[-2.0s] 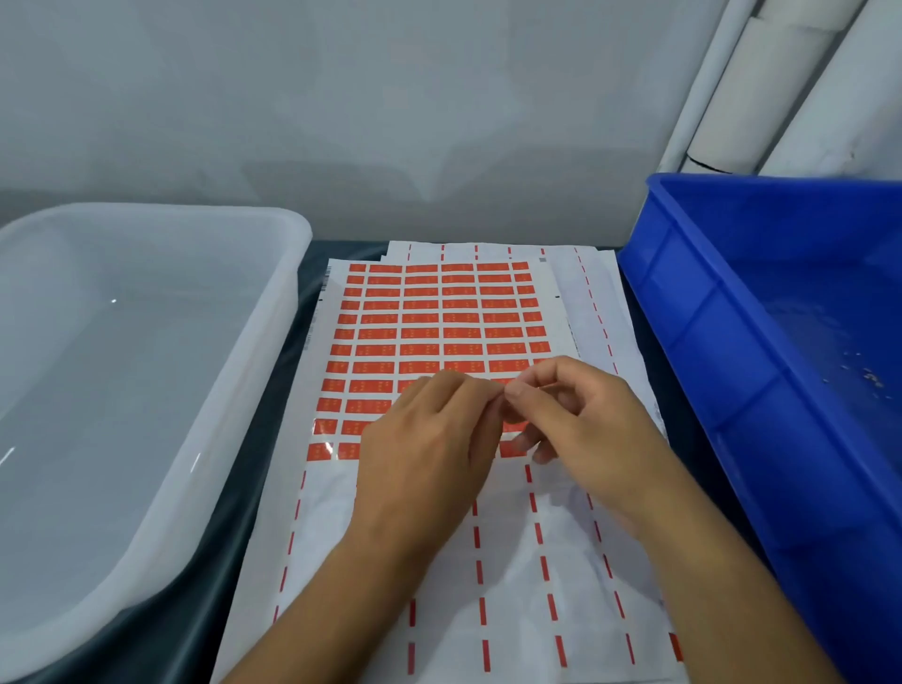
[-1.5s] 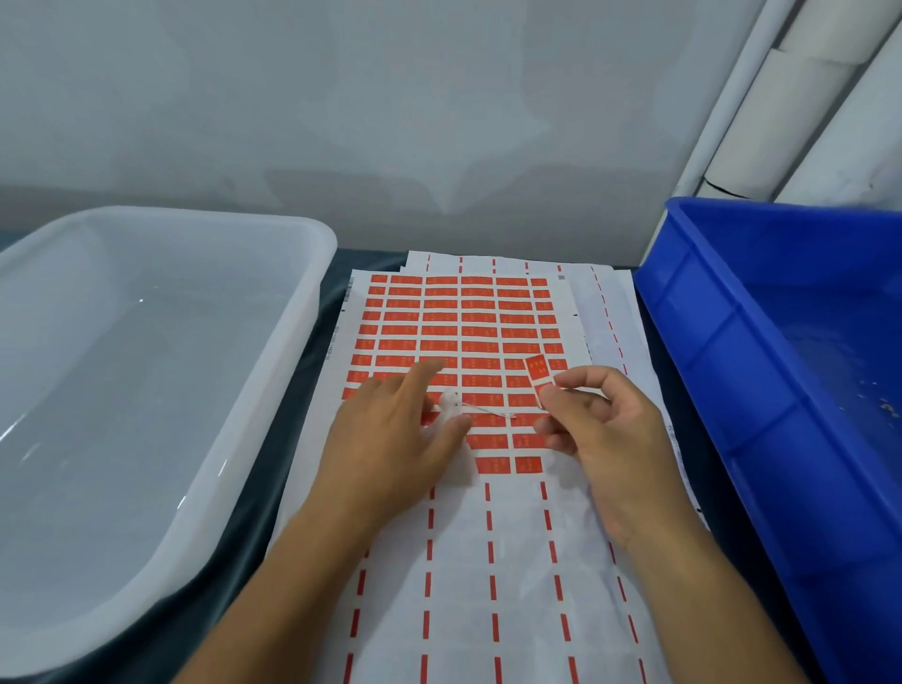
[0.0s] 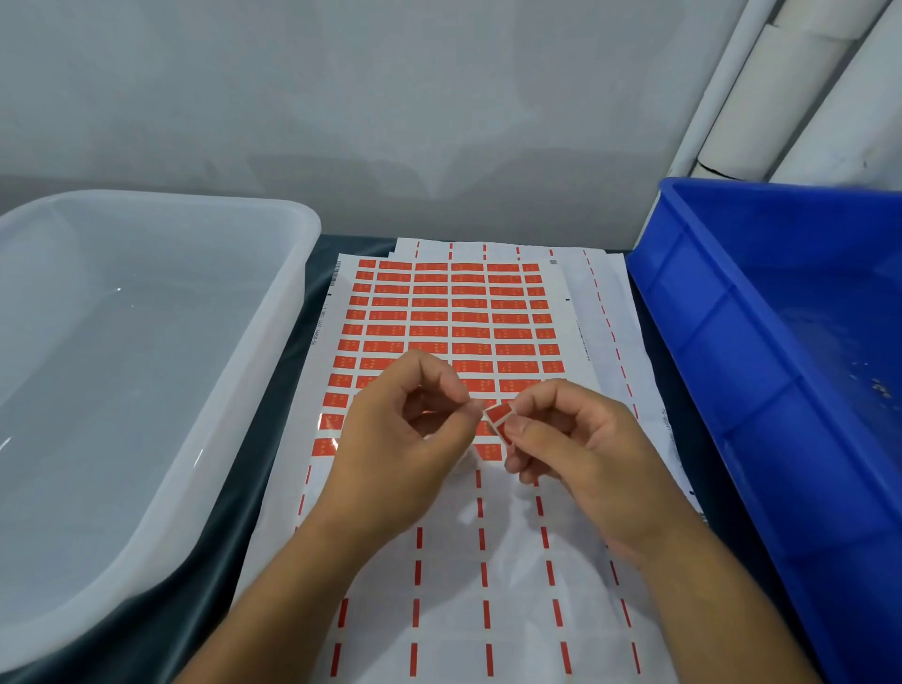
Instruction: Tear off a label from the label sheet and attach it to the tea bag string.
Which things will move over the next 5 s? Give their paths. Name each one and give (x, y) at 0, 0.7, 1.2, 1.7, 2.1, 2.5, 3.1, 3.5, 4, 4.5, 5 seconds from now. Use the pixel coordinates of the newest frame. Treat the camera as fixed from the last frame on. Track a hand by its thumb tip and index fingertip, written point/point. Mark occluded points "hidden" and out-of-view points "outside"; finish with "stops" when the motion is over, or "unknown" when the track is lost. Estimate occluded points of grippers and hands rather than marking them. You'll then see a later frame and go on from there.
white tea bag with string: hidden hidden hidden hidden hidden hidden hidden hidden (489, 448) (445, 392) (98, 327)
small red label: (500, 419) (582, 357) (499, 425) (498, 418) (496, 417) (509, 403) (517, 387) (514, 389) (531, 386) (481, 350) (133, 295)
left hand: (480, 408)/(469, 397) (491, 422)/(514, 393) (510, 445)/(531, 412) (499, 423)/(516, 378) (503, 423)/(517, 379) (523, 419)/(498, 368) (506, 403)/(505, 399) (515, 411)/(506, 403) (511, 432)/(496, 391) (476, 343)/(443, 288) (113, 286)/(96, 243)
right hand: (506, 422)/(503, 422) (579, 366)/(567, 357) (509, 431)/(554, 419) (508, 422)/(528, 390) (507, 418)/(511, 408) (519, 400)/(526, 400) (514, 397)/(531, 374) (515, 398)/(512, 392) (548, 384)/(535, 371) (587, 355)/(560, 361) (569, 363)/(546, 371)

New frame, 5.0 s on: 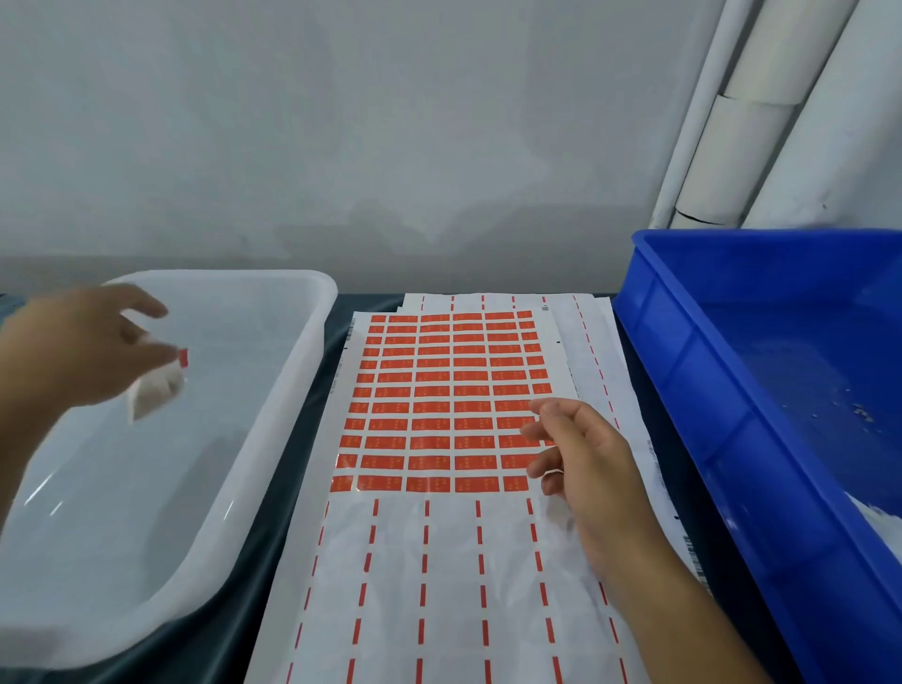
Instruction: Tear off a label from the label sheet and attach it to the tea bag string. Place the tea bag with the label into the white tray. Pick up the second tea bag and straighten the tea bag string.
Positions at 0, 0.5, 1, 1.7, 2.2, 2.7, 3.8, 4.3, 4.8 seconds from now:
white tea bag with string: (155, 386) (221, 430) stops
white tea bag with string: hidden hidden hidden hidden hidden (589, 347) (463, 459) (471, 477) (481, 469)
sheet of red labels: (451, 454) (451, 454) hidden hidden hidden (482, 445) stops
left hand: (168, 351)/(157, 318) (458, 446)/(459, 385) unknown

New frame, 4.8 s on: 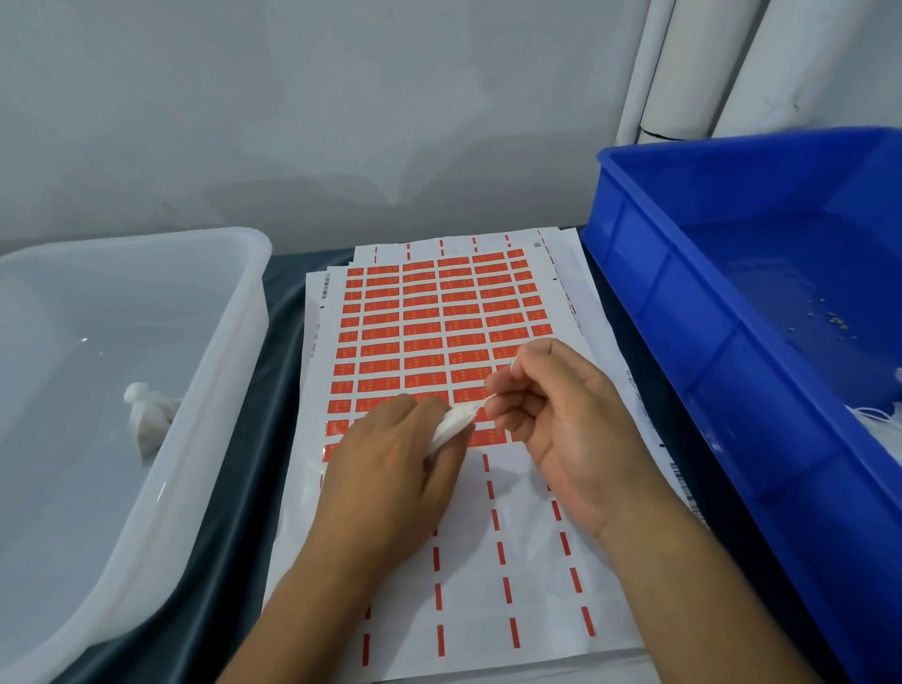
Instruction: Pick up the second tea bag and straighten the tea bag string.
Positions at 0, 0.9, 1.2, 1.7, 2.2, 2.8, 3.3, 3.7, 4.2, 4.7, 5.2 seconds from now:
white tea bag with string: (450, 427) (434, 383) (422, 374) (451, 395) (439, 419) (446, 466) (451, 443) (467, 436) (465, 434) (476, 432) (483, 425)
left hand: (474, 431)/(459, 429) (410, 378)/(464, 385) (395, 374)/(441, 370) (467, 410)/(478, 436) (454, 430)/(493, 464) (420, 416)/(446, 453) (411, 385)/(444, 393) (469, 425)/(477, 419) (449, 408)/(451, 405) (457, 408)/(458, 417) (468, 418)/(455, 389)
right hand: (519, 345)/(493, 365) (445, 405)/(433, 422) (463, 395)/(457, 386) (466, 385)/(466, 360) (452, 408)/(437, 374) (440, 444)/(432, 426) (429, 452)/(418, 414) (450, 413)/(443, 404) (463, 391)/(446, 395) (474, 398)/(444, 394) (472, 393)/(458, 385)

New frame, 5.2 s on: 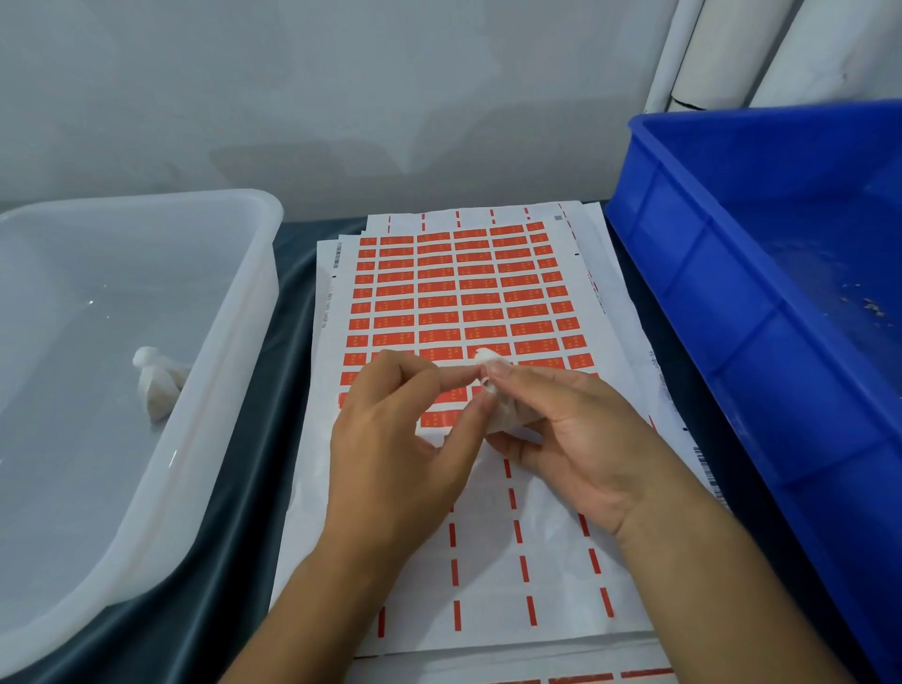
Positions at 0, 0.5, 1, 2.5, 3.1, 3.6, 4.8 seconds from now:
white tea bag with string: (505, 401) (497, 404) (477, 408) (514, 397) (505, 404) (528, 384) (526, 381)
left hand: (491, 392)/(477, 362) (482, 388)/(469, 384) (448, 390)/(460, 421) (478, 390)/(491, 427) (414, 393)/(411, 412) (135, 341)/(268, 346) (501, 372)/(506, 382)
right hand: (494, 368)/(478, 359) (488, 374)/(467, 379) (469, 381)/(463, 380) (512, 345)/(497, 335) (461, 407)/(451, 361) (477, 372)/(480, 348) (534, 329)/(528, 320)

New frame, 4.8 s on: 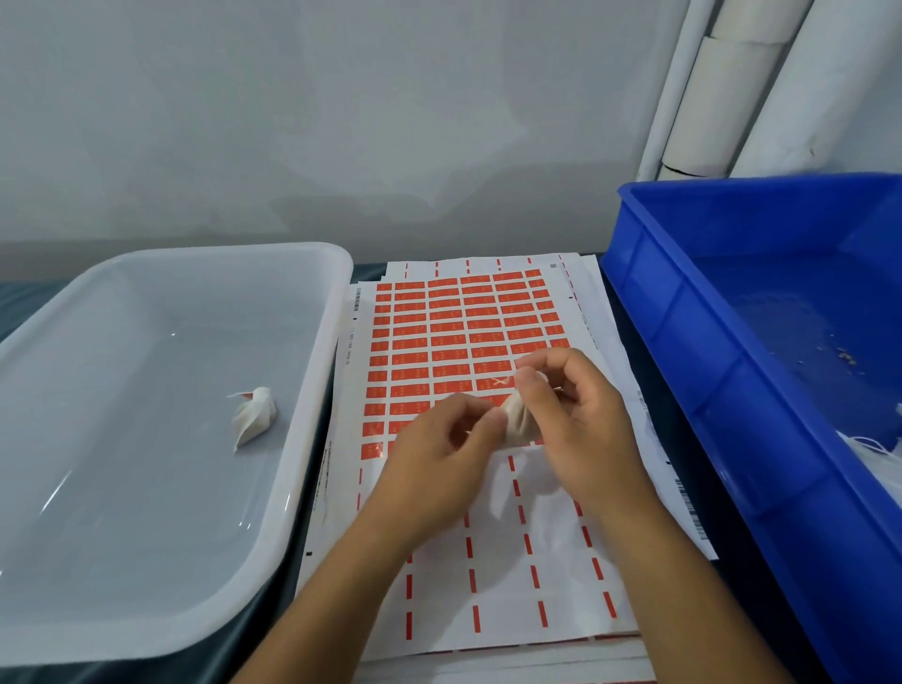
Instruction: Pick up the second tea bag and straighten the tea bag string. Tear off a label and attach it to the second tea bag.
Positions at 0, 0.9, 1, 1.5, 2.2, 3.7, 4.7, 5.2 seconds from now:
white tea bag with string: (520, 413) (488, 414) (493, 420) (488, 428) (484, 442) (447, 427) (414, 430) (402, 433)
small red label: hidden hidden hidden hidden hidden (535, 437) (516, 416) (509, 419)
left hand: (500, 405)/(504, 414) (481, 407)/(487, 418) (479, 409)/(489, 417) (472, 413)/(477, 430) (505, 432)/(496, 441) (487, 433)/(461, 380) (524, 430)/(518, 412) (516, 421)/(519, 421)
right hand: (526, 369)/(522, 361) (497, 409)/(498, 381) (489, 419)/(488, 389) (512, 387)/(503, 385) (513, 383)/(504, 383) (594, 370)/(590, 367) (531, 399)/(530, 393) (533, 404)/(533, 388)

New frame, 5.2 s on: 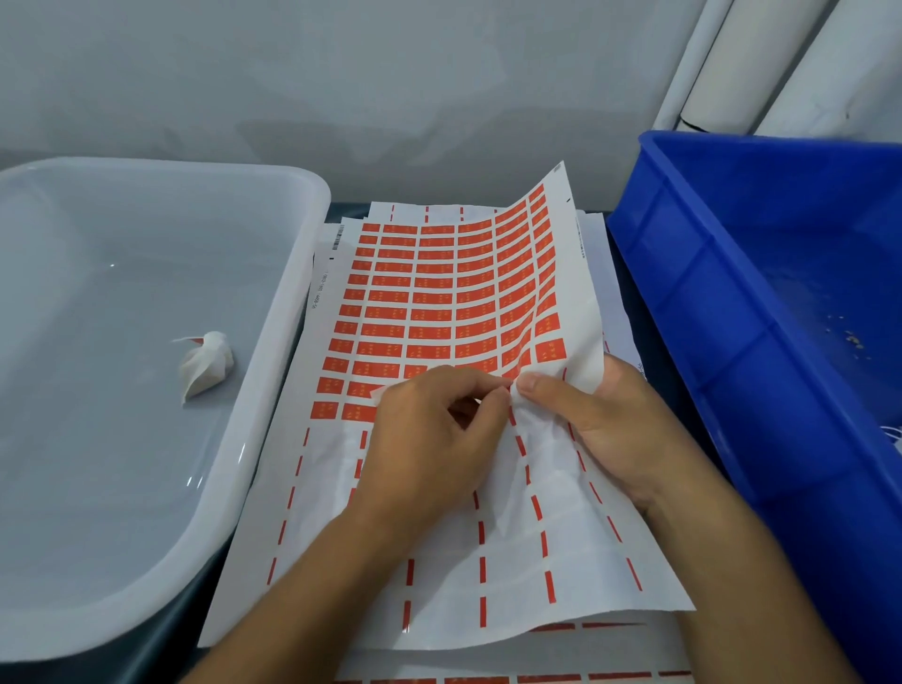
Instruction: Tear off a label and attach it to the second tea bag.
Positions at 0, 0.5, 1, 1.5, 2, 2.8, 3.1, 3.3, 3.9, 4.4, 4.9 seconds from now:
white tea bag with string: (381, 395) (399, 398) (421, 402) (408, 398) (397, 395) (430, 451) (431, 441) (444, 448) (463, 457) (471, 455) (473, 460)
small red label: (505, 385) (497, 382) (469, 354) (484, 369) (500, 347) (502, 343) (497, 340) (490, 355) (471, 379) (467, 379) (477, 376)
left hand: (512, 388)/(516, 389) (501, 380)/(496, 389) (473, 357)/(467, 361) (484, 376)/(471, 374) (443, 363)/(395, 315) (434, 387)/(423, 374) (438, 368)/(429, 357) (453, 375)/(453, 369) (471, 389)/(471, 353) (484, 385)/(473, 329) (502, 390)/(474, 330)
right hand: (535, 369)/(533, 351) (542, 368)/(542, 350) (574, 364)/(613, 310) (500, 366)/(489, 354) (516, 350)/(524, 342) (521, 349)/(527, 346) (518, 346)/(523, 329) (511, 353)/(506, 346) (484, 376)/(497, 358) (485, 377)/(497, 350) (493, 366)/(491, 365)

